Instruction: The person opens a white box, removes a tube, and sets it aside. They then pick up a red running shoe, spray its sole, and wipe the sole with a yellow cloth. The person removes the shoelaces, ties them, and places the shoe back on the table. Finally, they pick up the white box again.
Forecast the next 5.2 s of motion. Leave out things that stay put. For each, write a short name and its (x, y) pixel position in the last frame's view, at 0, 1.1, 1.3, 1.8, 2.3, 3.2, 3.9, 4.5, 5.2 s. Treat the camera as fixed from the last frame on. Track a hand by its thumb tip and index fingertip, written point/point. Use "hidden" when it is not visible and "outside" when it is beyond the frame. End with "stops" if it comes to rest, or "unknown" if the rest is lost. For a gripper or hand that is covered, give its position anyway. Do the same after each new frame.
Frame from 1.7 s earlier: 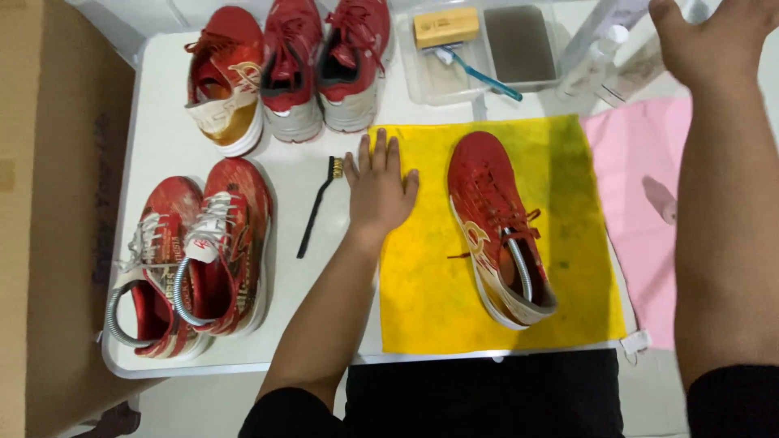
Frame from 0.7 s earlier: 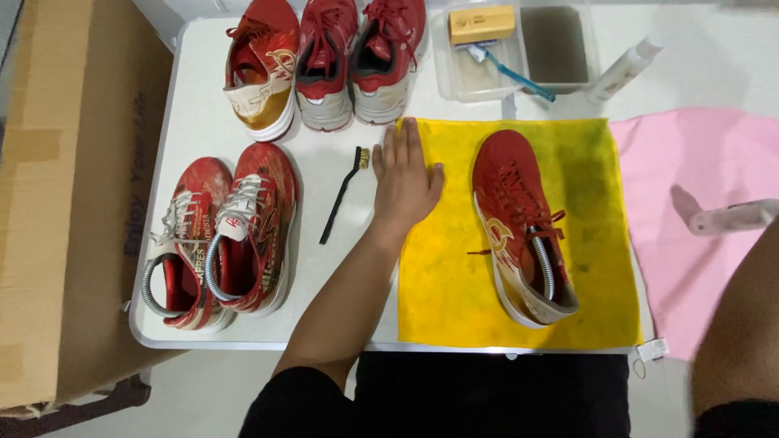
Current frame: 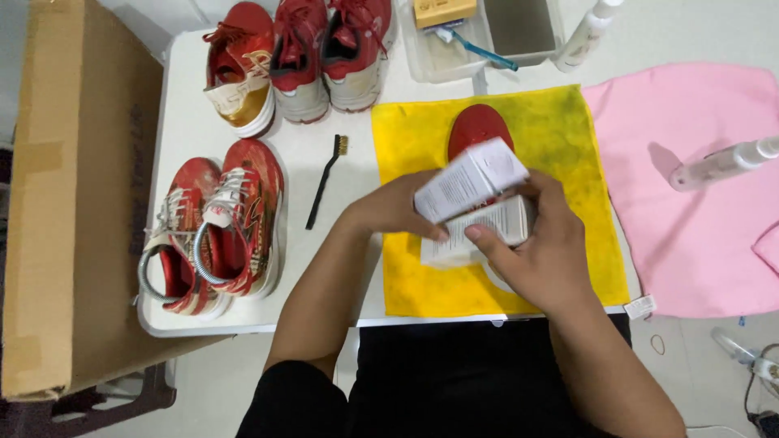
small white box with purple stripe: (470, 180) (415, 133) (412, 140) (417, 141) (406, 139) (387, 136) stops
larger white shoe cleaner box with blue lettering: (477, 234) (540, 110) (540, 110) (540, 110) (540, 110) (540, 110) (651, 272) (637, 224) (583, 240)
left hand: (443, 241)/(456, 176) (411, 166)/(424, 136) (411, 164)/(423, 138) (395, 142)/(424, 134) (398, 139)/(416, 128) (385, 151)/(340, 102) (578, 309)/(606, 246) (561, 259)/(558, 178) (526, 259)/(543, 186)
right hand: (474, 225)/(521, 176) (570, 227)/(580, 206) (592, 218)/(583, 215) (584, 218)/(580, 229) (582, 216)/(580, 225) (561, 148)/(596, 104) (697, 267)/(660, 223) (658, 242)/(634, 206) (621, 280)/(661, 223)

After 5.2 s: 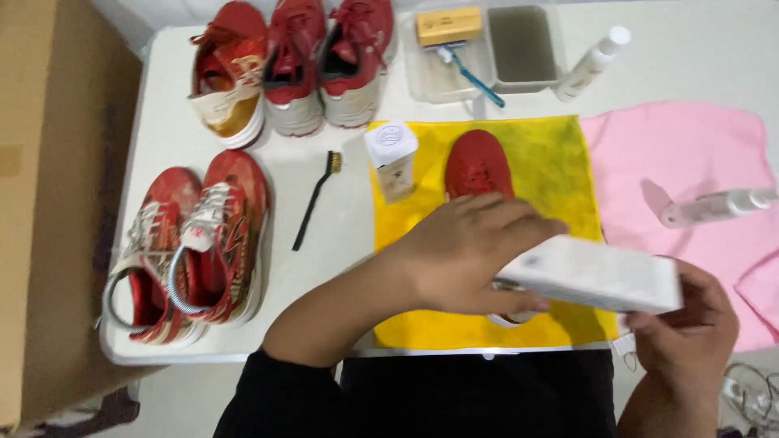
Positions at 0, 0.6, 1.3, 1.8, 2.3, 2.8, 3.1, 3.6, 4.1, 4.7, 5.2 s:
larger white shoe cleaner box with blue lettering: (584, 275) (509, 278) (505, 282) (504, 286) (496, 270) (499, 268) (491, 253) (500, 259) (509, 280) (484, 233) (460, 224)
left hand: (545, 310)/(562, 232) (534, 328)/(569, 259) (525, 320)/(586, 271) (518, 332)/(584, 269) (576, 302)/(570, 258) (571, 259)/(587, 263) (561, 241)/(574, 238) (572, 248)/(627, 259) (581, 280)/(641, 283) (484, 269)/(513, 173) (455, 250)/(465, 151)
right hand: (626, 322)/(665, 265) (555, 334)/(598, 316) (552, 330)/(600, 321) (595, 337)/(617, 343) (574, 325)/(593, 310) (564, 330)/(598, 307) (556, 330)/(565, 319) (555, 326)/(585, 311) (554, 344)/(582, 322) (578, 332)/(658, 291) (581, 262)/(609, 230)

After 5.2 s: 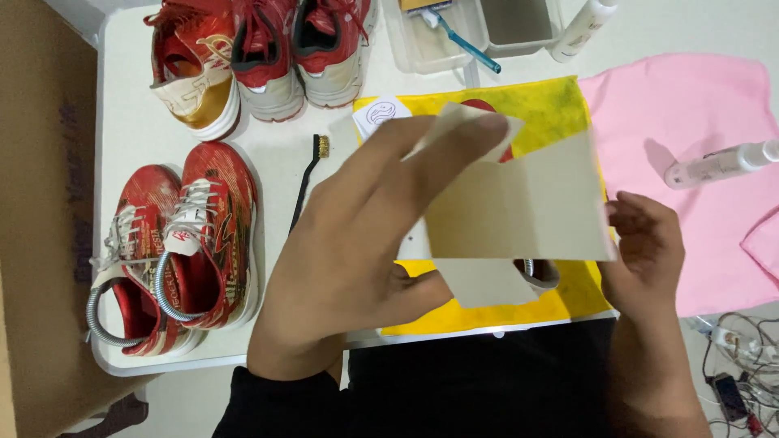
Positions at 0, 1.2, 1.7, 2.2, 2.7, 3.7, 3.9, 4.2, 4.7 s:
larger white shoe cleaner box with blue lettering: (469, 207) (517, 221) (528, 224) (479, 236) (493, 248) (588, 281) (580, 273) (572, 279) (584, 278)
white flip-cap bottle: (583, 29) (682, 167) (706, 273) (684, 252) (664, 261) hidden hidden hidden hidden
left hand: (477, 244)/(487, 131) (537, 262)/(562, 152) (529, 253)/(569, 161) (523, 262)/(605, 186) (561, 281)/(589, 215) (600, 317)/(627, 222) (609, 304)/(615, 225) (602, 307)/(618, 217) (589, 209)/(597, 192)
right hand: (593, 234)/(622, 199) (733, 143)/(693, 122) outside/(758, 208) (771, 295)/(748, 251) (711, 289)/(727, 246) (660, 288)/(695, 230) (574, 304)/(639, 206) (554, 304)/(620, 226) (626, 263)/(632, 207)

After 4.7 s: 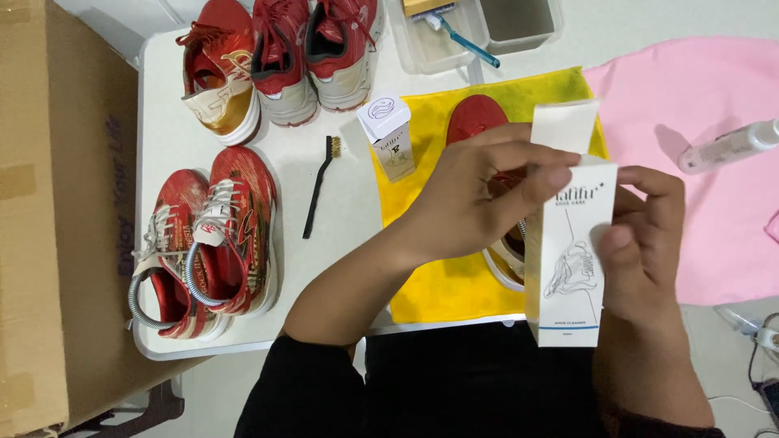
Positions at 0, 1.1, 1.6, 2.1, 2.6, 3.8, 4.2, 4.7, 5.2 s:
larger white shoe cleaner box with blue lettering: (570, 249) (522, 210) (509, 213) (498, 222) (505, 223) (513, 191) (505, 187) (618, 164) (691, 6)
left hand: (563, 178)/(579, 165) (482, 115)/(523, 105) (489, 139)/(516, 143) (530, 212)/(541, 111) (463, 147)/(540, 104) (512, 151)/(508, 75) (491, 136)/(510, 77) (510, 206)/(562, 166) (457, 174)/(484, 118)
right hand: (611, 233)/(621, 182) (533, 295)/(508, 216) (552, 287)/(514, 209) (555, 282)/(512, 215) (565, 277)/(503, 204) (607, 221)/(493, 201) (573, 231)/(503, 205) (604, 297)/(511, 243) (687, 43)/(729, 9)

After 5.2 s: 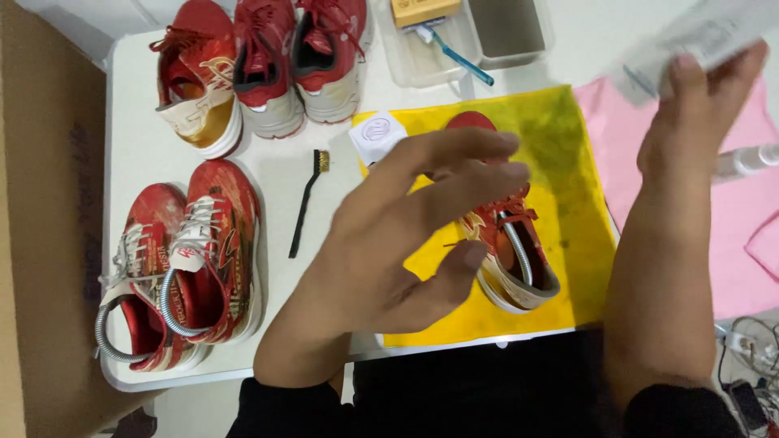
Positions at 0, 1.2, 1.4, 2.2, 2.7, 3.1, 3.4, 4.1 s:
larger white shoe cleaner box with blue lettering: (694, 44) (653, 65) stops
red running shoe with red laces and gold heel: (502, 221) (502, 221) (509, 235) (602, 223) (540, 222) (542, 211) (547, 212) (554, 216)
left hand: (475, 229)/(508, 173) (472, 179)/(543, 154) (502, 158)/(538, 134) (534, 161)/(482, 66) (548, 217)/(531, 84) (542, 200)/(526, 87) (552, 205)/(530, 97) (569, 214)/(535, 101)
right hand: (677, 71)/(719, 41) (565, 249)/(568, 205) (504, 286)/(540, 232) (684, 283)/(671, 244) (612, 321)/(619, 259) (734, 312)/(754, 283) (658, 271)/(679, 249) (595, 291)/(617, 262)

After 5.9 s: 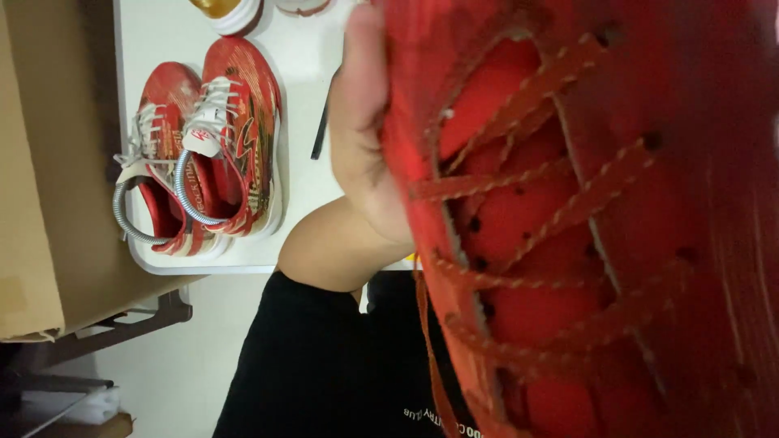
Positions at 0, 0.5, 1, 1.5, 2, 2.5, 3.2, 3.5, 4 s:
translucent spray bottle: hidden hidden outside (733, 159) outside outside outside stops
red running shoe with red laces and gold heel: (572, 213) (671, 133) (611, 80) (634, 96) (641, 79) (655, 86) (601, 125) (535, 174) (526, 191)
yellow cloth: (597, 139) (597, 139) (597, 139) (597, 139) (597, 139) (597, 139) (597, 139) (581, 132) (611, 101)
left hand: (373, 60)/(420, 44) outside (668, 37)/outside (654, 93)/outside (636, 34)/outside (660, 104)/outside (638, 45)/(649, 20) (598, 103)/(571, 105) (620, 112)/(615, 68)

